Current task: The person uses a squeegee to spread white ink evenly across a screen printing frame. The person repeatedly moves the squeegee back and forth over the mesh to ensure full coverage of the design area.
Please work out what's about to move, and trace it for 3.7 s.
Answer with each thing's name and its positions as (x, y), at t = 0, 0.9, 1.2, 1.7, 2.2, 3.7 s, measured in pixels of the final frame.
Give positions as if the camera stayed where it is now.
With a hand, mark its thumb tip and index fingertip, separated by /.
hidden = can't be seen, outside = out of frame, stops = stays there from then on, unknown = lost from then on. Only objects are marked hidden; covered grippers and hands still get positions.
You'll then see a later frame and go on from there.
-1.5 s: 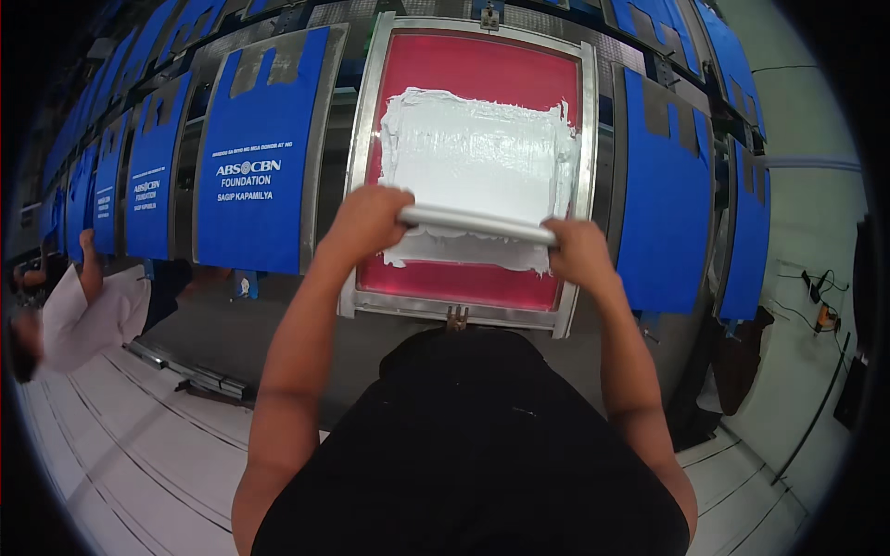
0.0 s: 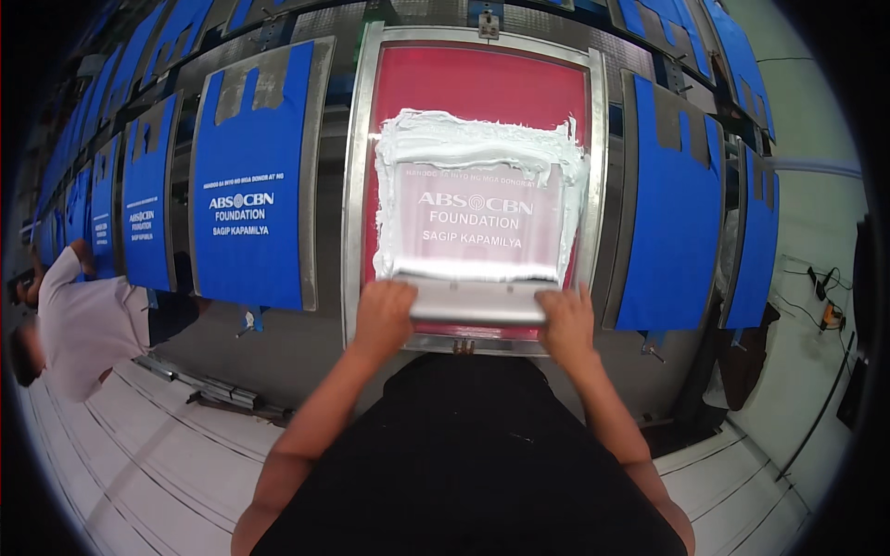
metal-handled squeegee: (476, 300) (480, 192) (480, 254) (476, 109) (462, 107) (496, 240)
left hand: (402, 306)/(413, 292) (416, 199)/(405, 177) (405, 254)/(413, 241) (416, 242)/(399, 239) (473, 364)/(470, 376) (357, 275)/(349, 258)
right hand: (550, 319)/(538, 296) (564, 213)/(550, 195) (557, 265)/(543, 248) (579, 135)/(559, 113) (532, 125)/(513, 103) (578, 264)/(579, 244)

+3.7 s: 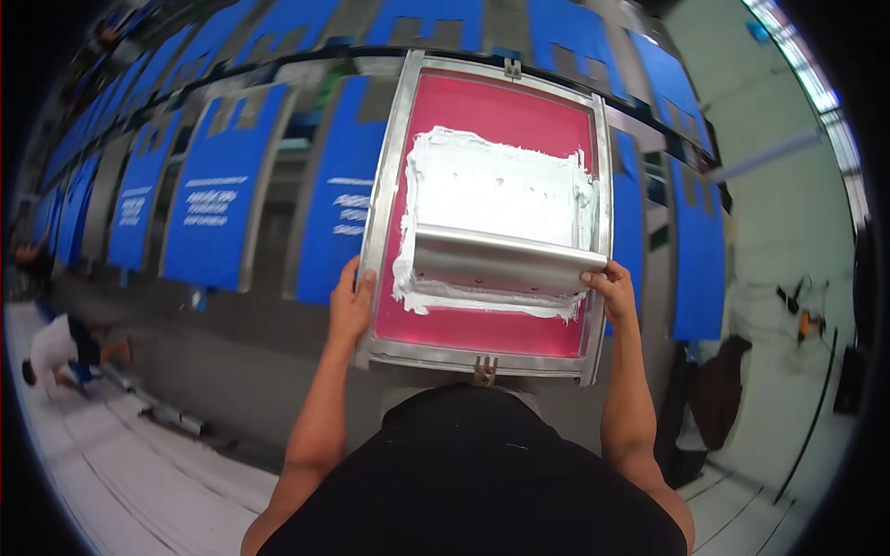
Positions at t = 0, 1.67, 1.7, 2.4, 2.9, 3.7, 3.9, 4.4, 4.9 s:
metal-handled squeegee: (508, 257) (498, 305) (501, 297) (497, 321) (509, 213) (498, 242) (496, 314) (495, 318) (505, 162)
left hand: (371, 271)/(364, 258) (433, 294)/(435, 273) (432, 290)/(434, 272) (432, 323)/(438, 305) (446, 203)/(452, 199) (436, 237)/(437, 221) (425, 302)/(438, 292) (423, 313)/(436, 301) (452, 153)/(440, 136)
right hand: (586, 278)/(586, 263) (570, 325)/(564, 307) (571, 322)/(565, 304) (569, 340)/(560, 320) (570, 233)/(565, 220) (572, 267)/(561, 250) (563, 327)/(553, 308) (563, 340)/(551, 320) (580, 184)/(564, 170)

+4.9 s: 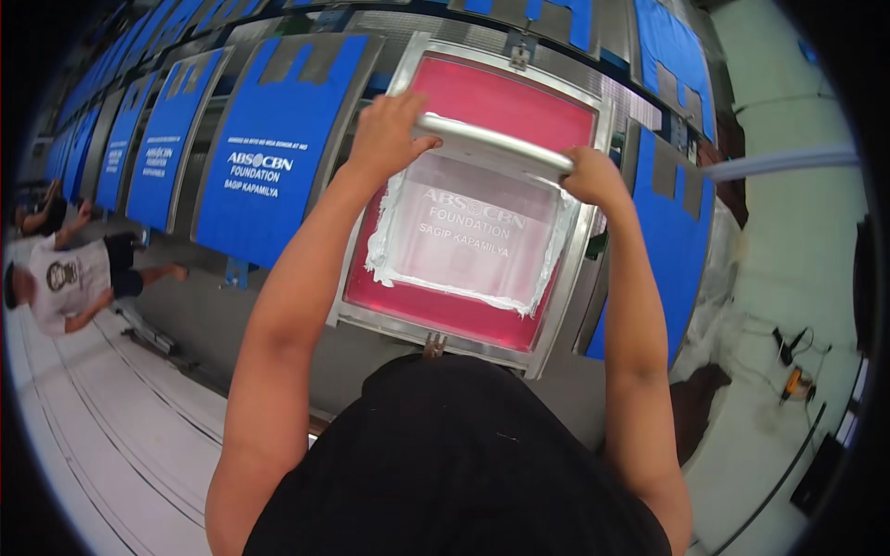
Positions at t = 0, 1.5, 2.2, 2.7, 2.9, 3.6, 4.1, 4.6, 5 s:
metal screen printing frame with red mesh: (476, 199) (475, 208) (484, 203) (493, 210) (493, 215) (493, 219) (493, 208) stops
metal-handled squeegee: (491, 146) (466, 275) (478, 255) (484, 251) (487, 245) (485, 255) (478, 278) (469, 287) (460, 321)
left hand: (432, 133)/(421, 113) (442, 352)/(424, 362) (354, 238)/(350, 223) (369, 232)/(371, 219) (372, 229)/(370, 215) (378, 226)/(377, 214) (412, 257)/(420, 242) (404, 278)/(413, 260) (400, 304)/(409, 293)
right hand: (572, 180)/(559, 160) (540, 309)/(546, 287) (551, 289)/(555, 275) (555, 286)/(559, 274) (556, 282)/(561, 272) (550, 287)/(556, 276) (547, 315)/(541, 301) (539, 318)/(537, 299) (519, 350)/(517, 329)

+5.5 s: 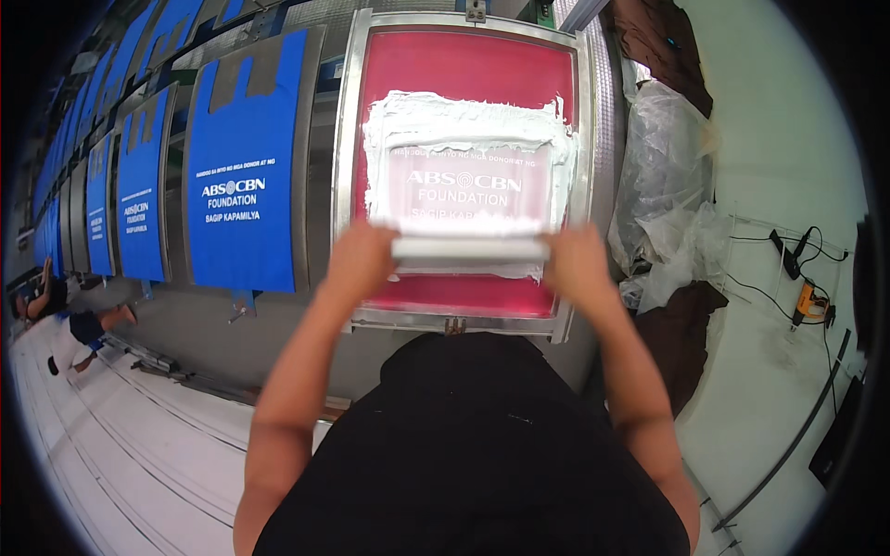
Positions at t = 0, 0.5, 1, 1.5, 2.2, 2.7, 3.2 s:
metal-handled squeegee: (469, 252) (471, 190) (475, 141) (473, 154) (455, 102) (456, 258) (473, 245)
left hand: (389, 255)/(394, 239) (397, 194)/(395, 176) (416, 150)/(402, 136) (412, 158)/(404, 143) (459, 335)/(460, 351) (472, 342)/(465, 358) (458, 333)/(438, 338)
right hand: (555, 264)/(541, 244) (557, 213)/(544, 189) (555, 171)/(544, 147) (551, 174)/(539, 152) (531, 117)/(518, 95) (521, 274)/(501, 249) (556, 271)/(557, 252)

